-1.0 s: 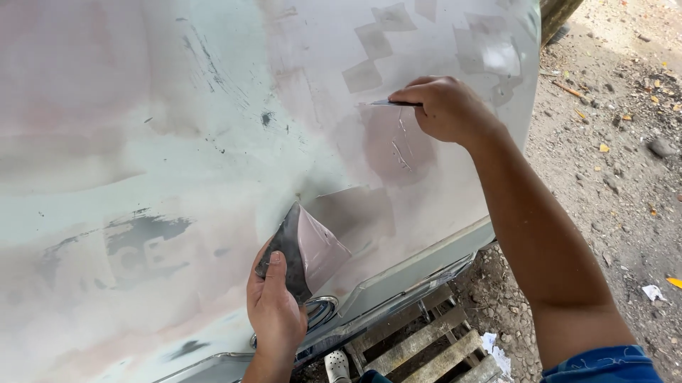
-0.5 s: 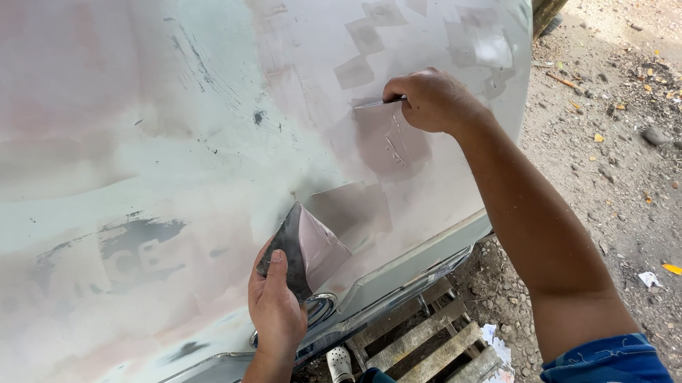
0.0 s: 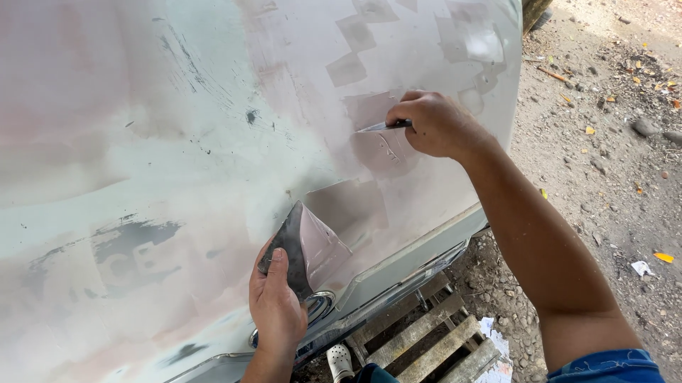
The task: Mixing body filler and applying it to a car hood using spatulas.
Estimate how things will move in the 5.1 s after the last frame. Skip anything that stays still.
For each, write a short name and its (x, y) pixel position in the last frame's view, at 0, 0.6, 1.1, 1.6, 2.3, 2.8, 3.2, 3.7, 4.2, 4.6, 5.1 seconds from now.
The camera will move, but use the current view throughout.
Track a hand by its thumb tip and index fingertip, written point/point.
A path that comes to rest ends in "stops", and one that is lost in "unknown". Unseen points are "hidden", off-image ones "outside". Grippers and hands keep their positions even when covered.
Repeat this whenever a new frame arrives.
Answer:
metal spatula loaded with pink filler: (307, 251) (310, 248) (303, 259) (307, 261) (314, 259) (296, 264) (295, 263) (292, 265) (294, 266) (298, 269) (305, 267)
dark metal spreading spatula: (385, 127) (398, 171) (380, 89) (395, 112) (418, 174) (376, 100) (380, 99) (382, 102) (379, 98) (380, 122) (392, 152)
left hand: (276, 252)/(284, 232) (281, 247)/(289, 227) (269, 262)/(281, 243) (275, 261)/(285, 240) (282, 258)/(292, 241) (264, 266)/(274, 246) (263, 267)/(271, 246) (260, 267)/(270, 248) (263, 268)/(275, 248) (265, 270)/(277, 250) (275, 268)/(284, 248)
right hand: (411, 128)/(391, 123) (416, 174)/(403, 170) (409, 85)/(390, 85) (417, 120)/(401, 112) (428, 180)/(420, 172) (398, 97)/(377, 95) (407, 97)/(383, 94) (406, 107)/(382, 104) (408, 96)/(382, 96) (405, 122)/(381, 119) (418, 157)/(394, 149)

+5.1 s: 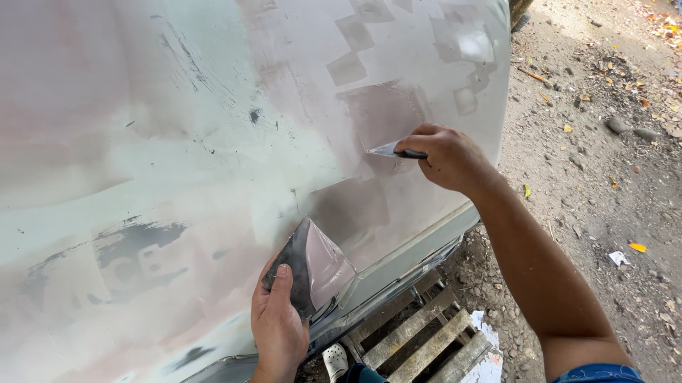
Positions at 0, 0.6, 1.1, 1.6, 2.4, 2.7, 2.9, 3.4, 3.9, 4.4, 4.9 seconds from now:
metal spatula loaded with pink filler: (311, 266) (313, 262) (346, 254) (324, 255) (340, 262) (348, 259) (350, 263) (371, 263) (302, 311) (241, 260) (293, 262)
dark metal spreading spatula: (396, 151) (424, 183) (391, 283) (434, 193) (390, 72) (420, 77) (431, 105) (430, 258) (349, 313) (298, 314) (368, 282)
left hand: (280, 267)/(289, 247) (283, 259)/(291, 239) (324, 244)/(333, 228) (296, 248)/(307, 232) (311, 262)/(309, 250) (320, 258)/(320, 244) (321, 261)/(322, 247) (343, 257)/(347, 244) (288, 317)/(303, 290) (223, 270)/(235, 242) (259, 245)/(277, 232)
right hand: (422, 157)/(399, 148) (440, 189)/(418, 185) (390, 317)/(382, 266) (429, 213)/(424, 189) (411, 85)/(381, 83) (437, 92)/(413, 85) (440, 121)/(422, 112) (448, 277)/(435, 237) (345, 337)/(353, 295) (289, 359)/(282, 322) (361, 312)/(358, 275)

